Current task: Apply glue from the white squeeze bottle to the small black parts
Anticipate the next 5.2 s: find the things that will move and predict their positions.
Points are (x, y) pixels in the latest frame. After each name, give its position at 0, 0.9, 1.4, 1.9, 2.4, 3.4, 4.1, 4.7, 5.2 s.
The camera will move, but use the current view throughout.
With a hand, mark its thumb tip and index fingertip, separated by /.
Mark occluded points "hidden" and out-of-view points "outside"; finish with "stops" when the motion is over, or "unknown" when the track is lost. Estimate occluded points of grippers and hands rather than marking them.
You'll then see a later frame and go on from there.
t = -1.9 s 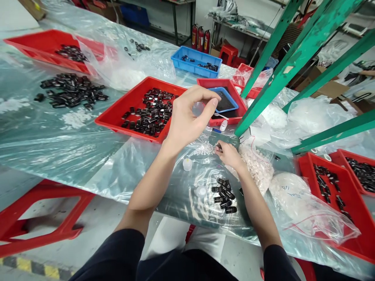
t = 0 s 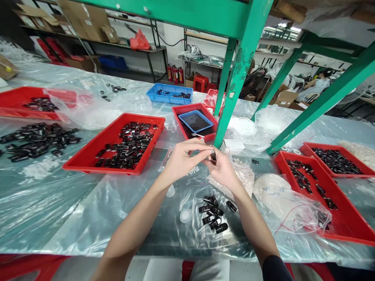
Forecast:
small black plastic part: (213, 157) (215, 156) (215, 155) (217, 153) (216, 154) (217, 154) (215, 155) (215, 155) (221, 149)
left hand: (211, 151)/(215, 150) (207, 161)/(216, 145) (201, 162)/(214, 144) (204, 164)/(217, 144) (206, 160)/(217, 143) (207, 159)/(217, 145) (210, 160)/(216, 148) (209, 159)/(216, 148) (208, 154)/(212, 153)
right hand: (203, 158)/(206, 158) (210, 164)/(211, 159) (206, 163)/(211, 158) (204, 162)/(212, 161) (200, 162)/(211, 160) (200, 162)/(213, 160) (199, 162)/(212, 160) (197, 163)/(212, 159) (208, 153)/(219, 153)

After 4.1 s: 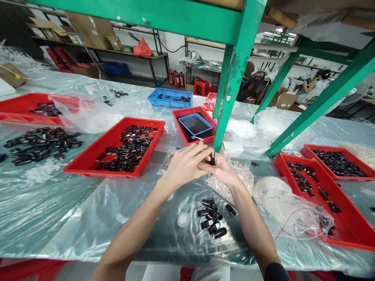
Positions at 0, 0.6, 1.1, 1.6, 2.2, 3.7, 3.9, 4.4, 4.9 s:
small black plastic part: (212, 158) (212, 158) (218, 152) (217, 155) (206, 157) (213, 191) hidden hidden hidden
small black plastic part: hidden hidden hidden hidden hidden hidden hidden (203, 196) (193, 145)
left hand: (207, 163)/(213, 151) (207, 162)/(213, 151) (205, 157)/(209, 156) (193, 157)/(197, 154) (204, 157)/(205, 158) (116, 117)/(125, 117) (112, 120)/(118, 116) (93, 119)/(101, 118) (172, 141)/(176, 138)
right hand: (195, 165)/(209, 163) (194, 166)/(209, 162) (205, 155)/(217, 155) (219, 137)/(217, 159) (205, 152)/(206, 164) (203, 193)/(207, 194) (210, 206)/(207, 197) (198, 195)/(205, 195) (192, 146)/(202, 145)

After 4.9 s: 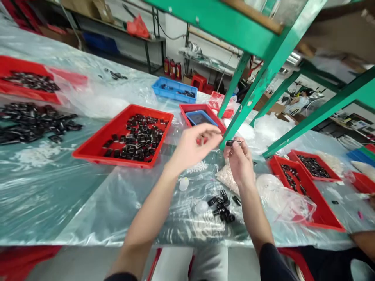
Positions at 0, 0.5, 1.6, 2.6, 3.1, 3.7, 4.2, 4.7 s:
white squeeze bottle with yellow nozzle: (184, 183) (184, 183) (185, 182) (219, 136) (211, 135) (211, 137) (214, 139) (215, 140)
small black plastic part: (230, 143) (236, 148) (236, 150) (245, 139) (238, 141) (238, 142) (239, 144) (243, 146)
left hand: (221, 138)/(221, 135) (233, 142)/(228, 143) (191, 186)/(185, 180) (223, 134)/(217, 127) (215, 128)/(217, 133) (217, 130)/(217, 134) (222, 134)/(221, 135) (223, 136)/(221, 136)
right hand: (234, 143)/(235, 143) (239, 148)/(240, 147) (237, 151)/(233, 148) (247, 139)/(243, 139) (243, 140)/(236, 139) (242, 141)/(236, 139) (243, 143)/(237, 141) (247, 146)/(244, 142)

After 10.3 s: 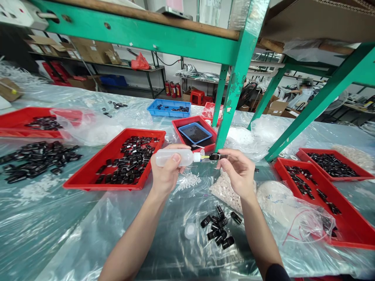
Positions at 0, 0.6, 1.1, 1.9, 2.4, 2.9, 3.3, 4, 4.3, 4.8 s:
white squeeze bottle with yellow nozzle: (177, 158) (177, 158) (177, 158) (176, 159) (178, 158) (178, 157) (190, 151) (199, 193) (191, 204) (191, 204)
small black plastic part: (214, 157) (215, 157) (215, 157) (215, 157) (216, 157) (218, 154) (232, 145) (244, 141) stops
left hand: (181, 152)/(188, 151) (182, 153)/(187, 151) (180, 153)/(188, 150) (180, 154)/(188, 150) (182, 154)/(188, 149) (181, 154)/(188, 148) (193, 154)/(193, 143) (202, 200)/(207, 192) (192, 211)/(195, 194) (198, 195)/(199, 198)
right hand: (221, 159)/(217, 152) (221, 159)/(218, 152) (221, 159)/(218, 153) (218, 162)/(218, 153) (217, 161)/(218, 152) (221, 157)/(220, 149) (237, 143)/(230, 152) (250, 138)/(238, 141) (248, 139)/(236, 145) (248, 139)/(235, 142)

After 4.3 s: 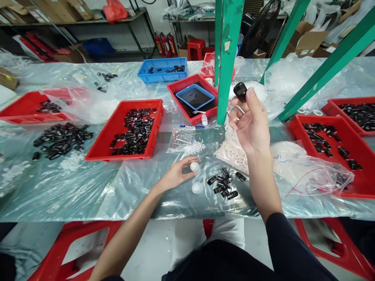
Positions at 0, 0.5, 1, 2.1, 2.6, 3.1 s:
small black plastic part: (240, 91) (243, 91) (225, 99) (200, 119) (198, 122) (200, 119)
left hand: (196, 174)/(199, 159) (202, 160)/(203, 163) (187, 124)/(185, 119) (191, 119)/(192, 120) (192, 121)/(193, 117) (196, 119)/(198, 116)
right hand: (249, 83)/(235, 99) (250, 85)/(234, 95) (234, 92)/(225, 101) (202, 111)/(203, 121) (200, 114)/(203, 125) (201, 113)/(202, 122)

